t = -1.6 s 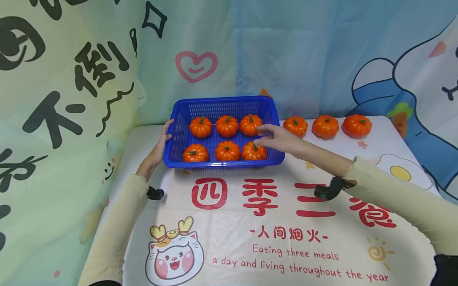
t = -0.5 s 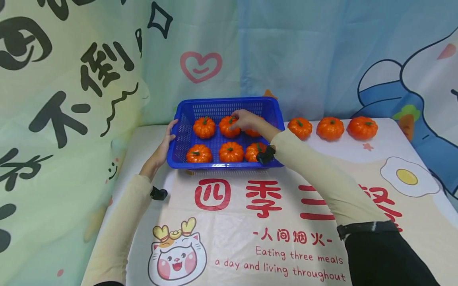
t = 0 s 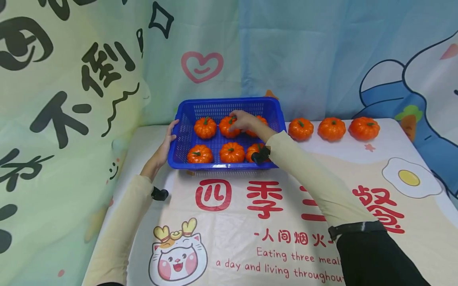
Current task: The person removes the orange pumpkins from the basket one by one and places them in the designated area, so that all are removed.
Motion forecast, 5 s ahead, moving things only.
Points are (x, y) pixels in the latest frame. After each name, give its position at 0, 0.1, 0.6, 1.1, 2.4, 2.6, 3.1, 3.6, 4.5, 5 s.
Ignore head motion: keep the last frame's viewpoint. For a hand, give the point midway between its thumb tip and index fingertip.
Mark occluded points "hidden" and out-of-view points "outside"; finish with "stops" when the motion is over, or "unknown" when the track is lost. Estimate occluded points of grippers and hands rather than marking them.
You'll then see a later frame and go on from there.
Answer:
orange toy pumpkin: (230, 127) (229, 127) (227, 127) (227, 127) (247, 141) (256, 156) (294, 177) (308, 175) (304, 154) (305, 155)
right hand: (235, 124) (235, 125) (236, 125) (236, 124) (257, 138) (267, 152) (305, 172) (318, 170) (312, 152) (312, 154)

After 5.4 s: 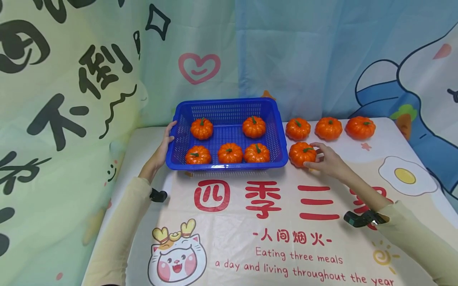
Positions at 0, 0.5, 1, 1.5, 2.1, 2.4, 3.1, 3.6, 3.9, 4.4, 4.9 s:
orange toy pumpkin: (202, 129) (202, 129) (202, 129) (202, 129) (202, 129) (202, 129) (201, 130) (199, 129) (199, 128) (201, 116) (222, 142)
right hand: (309, 153) (311, 152) (296, 154) (260, 151) (222, 121) (212, 123) (209, 125) (207, 125) (208, 125) (211, 113) (234, 138)

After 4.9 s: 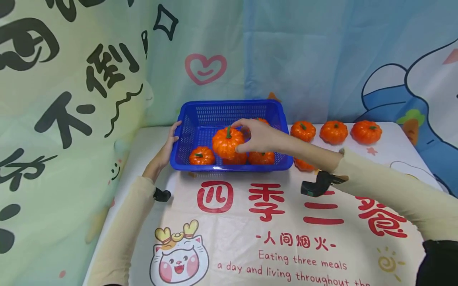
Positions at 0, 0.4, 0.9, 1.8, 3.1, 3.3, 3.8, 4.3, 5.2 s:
orange toy pumpkin: (228, 143) (254, 163) (289, 160) (345, 154) (344, 157) (344, 154) stops
right hand: (239, 139) (265, 158) (299, 157) (353, 152) (352, 158) (355, 154) (327, 151) (290, 162) (240, 153)

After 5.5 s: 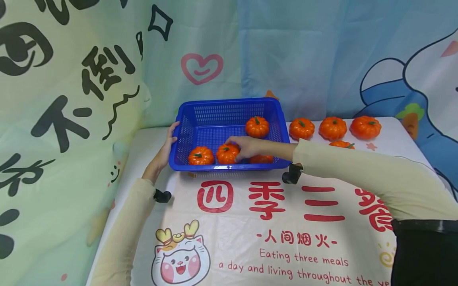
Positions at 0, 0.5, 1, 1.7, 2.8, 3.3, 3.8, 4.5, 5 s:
orange toy pumpkin: (228, 154) (226, 155) (230, 153) (246, 143) (298, 172) (369, 140) (383, 148) (375, 154) (375, 154)
right hand: (236, 152) (234, 152) (237, 149) (256, 140) (309, 168) (376, 141) (393, 147) (385, 154) (385, 153)

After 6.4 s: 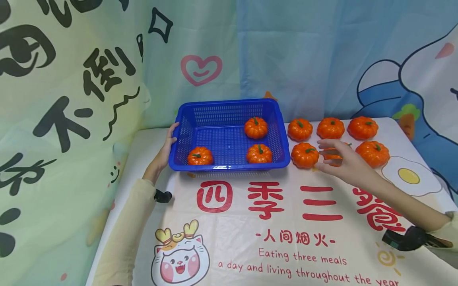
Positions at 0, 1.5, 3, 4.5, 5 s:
orange toy pumpkin: (200, 156) (200, 156) (205, 146) (298, 185) (310, 185)
right hand: (320, 153) (211, 149) (210, 143) (303, 182) (313, 181)

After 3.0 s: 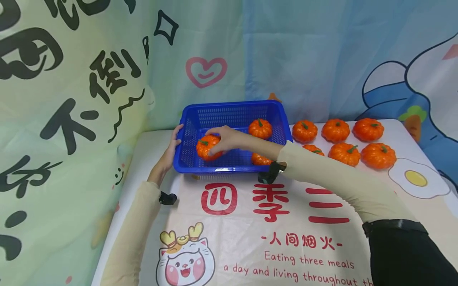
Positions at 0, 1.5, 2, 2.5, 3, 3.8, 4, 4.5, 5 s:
orange toy pumpkin: (210, 148) (304, 187) (316, 187) stops
right hand: (214, 145) (309, 184) (318, 183) (319, 184) (319, 184) (324, 174) (315, 178) (294, 179) (277, 146)

